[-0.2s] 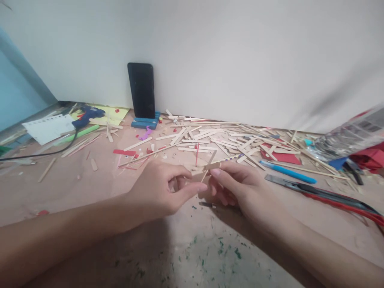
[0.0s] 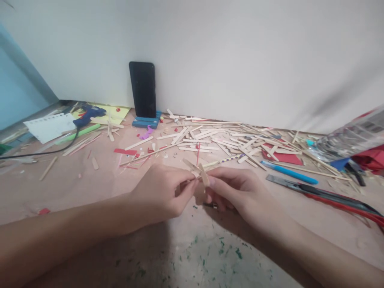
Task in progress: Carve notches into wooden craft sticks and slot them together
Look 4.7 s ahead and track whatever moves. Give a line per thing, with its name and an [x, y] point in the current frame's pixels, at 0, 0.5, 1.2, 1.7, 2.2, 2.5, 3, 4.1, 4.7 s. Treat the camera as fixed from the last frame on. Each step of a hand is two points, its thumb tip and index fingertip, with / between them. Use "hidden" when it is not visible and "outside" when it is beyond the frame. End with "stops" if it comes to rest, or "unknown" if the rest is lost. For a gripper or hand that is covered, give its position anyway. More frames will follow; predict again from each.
left hand: [194, 184]/[191, 193] [195, 183]/[192, 192] [196, 173]/[201, 175] [199, 172]/[200, 180] [200, 174]/[200, 185] [197, 166]/[194, 178] [202, 175]/[198, 185] [201, 170]/[199, 184] [203, 172]/[198, 170]
right hand: [201, 178]/[206, 194] [197, 180]/[207, 199] [203, 182]/[215, 198] [204, 179]/[206, 198] [200, 179]/[202, 201] [199, 180]/[205, 190] [201, 183]/[204, 195] [204, 184]/[206, 203] [200, 183]/[212, 199]

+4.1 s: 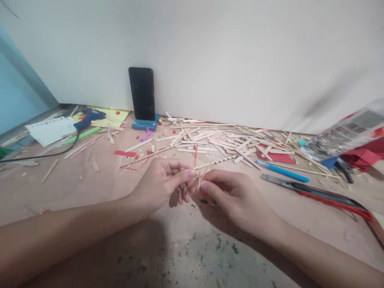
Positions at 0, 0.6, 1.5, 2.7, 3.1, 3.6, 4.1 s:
interlocked wooden craft sticks: [200, 178] [202, 176] [199, 171] [199, 176] [198, 171] [208, 203] [206, 200]
left hand: [198, 170]/[197, 183] [200, 172]/[195, 170] [192, 184]/[187, 195] [197, 186]/[188, 193] [189, 172]/[190, 178] [193, 192]/[198, 200] [191, 194]/[198, 203]
right hand: [201, 183]/[203, 201] [197, 183]/[209, 197] [198, 172]/[199, 189] [191, 184]/[196, 207] [214, 163]/[219, 180] [205, 189]/[218, 203] [203, 191]/[212, 205]

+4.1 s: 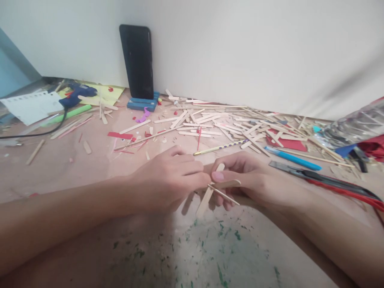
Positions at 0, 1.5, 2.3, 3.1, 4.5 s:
interlocked wooden craft sticks: [211, 187] [213, 174] [212, 178] [208, 184] [207, 174]
left hand: [194, 180]/[202, 190] [198, 171]/[192, 184] [199, 174]/[187, 188] [198, 181]/[185, 191] [201, 185]/[212, 161]
right hand: [209, 178]/[219, 193] [212, 181]/[227, 197] [208, 180]/[213, 186] [204, 189]/[212, 193] [206, 176]/[210, 187]

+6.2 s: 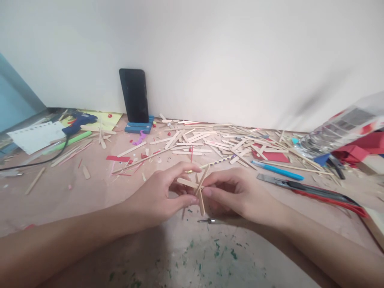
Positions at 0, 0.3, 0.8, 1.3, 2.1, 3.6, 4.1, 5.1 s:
interlocked wooden craft sticks: [199, 187] [200, 179] [194, 172] [195, 170] [205, 167] [204, 167] [199, 168] [162, 220]
left hand: [198, 199]/[201, 172] [192, 182]/[193, 179] [191, 178]/[189, 171] [189, 168]/[186, 166] [177, 153]/[181, 157] [184, 162]/[184, 176] [174, 152]/[179, 166] [143, 221]/[140, 222]
right hand: [200, 192]/[203, 203] [203, 183]/[200, 186] [203, 175]/[205, 178] [207, 169]/[206, 171] [216, 160]/[216, 165] [215, 160]/[213, 165] [212, 165]/[213, 165] [213, 212]/[194, 189]

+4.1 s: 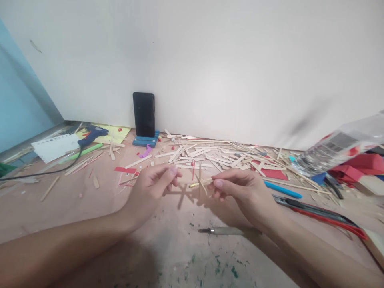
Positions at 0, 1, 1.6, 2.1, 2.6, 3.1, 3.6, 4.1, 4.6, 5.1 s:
interlocked wooden craft sticks: [200, 182] [168, 228] outside outside outside outside outside outside [177, 279] outside
left hand: [178, 167]/[182, 179] [155, 227]/[148, 230] outside outside outside outside outside outside [175, 271]/outside outside
right hand: [211, 181]/[212, 180] [212, 222]/[196, 201] outside outside outside outside outside outside outside outside/[186, 263]

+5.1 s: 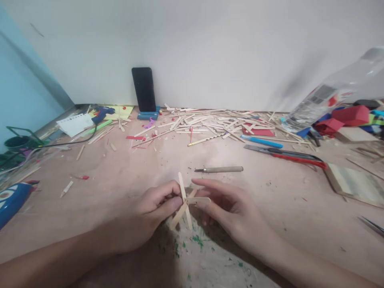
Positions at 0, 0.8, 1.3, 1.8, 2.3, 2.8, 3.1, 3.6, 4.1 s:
interlocked wooden craft sticks: [186, 202] [189, 211] [193, 220] [192, 221] [192, 221] [187, 202] [191, 207] [193, 206] [191, 203]
left hand: [185, 196]/[185, 210] [184, 205]/[181, 221] [187, 212]/[181, 229] [190, 216]/[182, 231] [190, 216]/[181, 229] [184, 202]/[182, 211] [187, 208]/[188, 215] [189, 208]/[188, 214] [187, 206]/[186, 213]
right hand: [194, 200]/[187, 184] [189, 213]/[184, 214] [194, 217]/[198, 227] [192, 217]/[196, 226] [190, 218]/[190, 224] [194, 200]/[193, 203] [190, 210]/[192, 219] [188, 210]/[199, 224] [193, 205]/[203, 229]

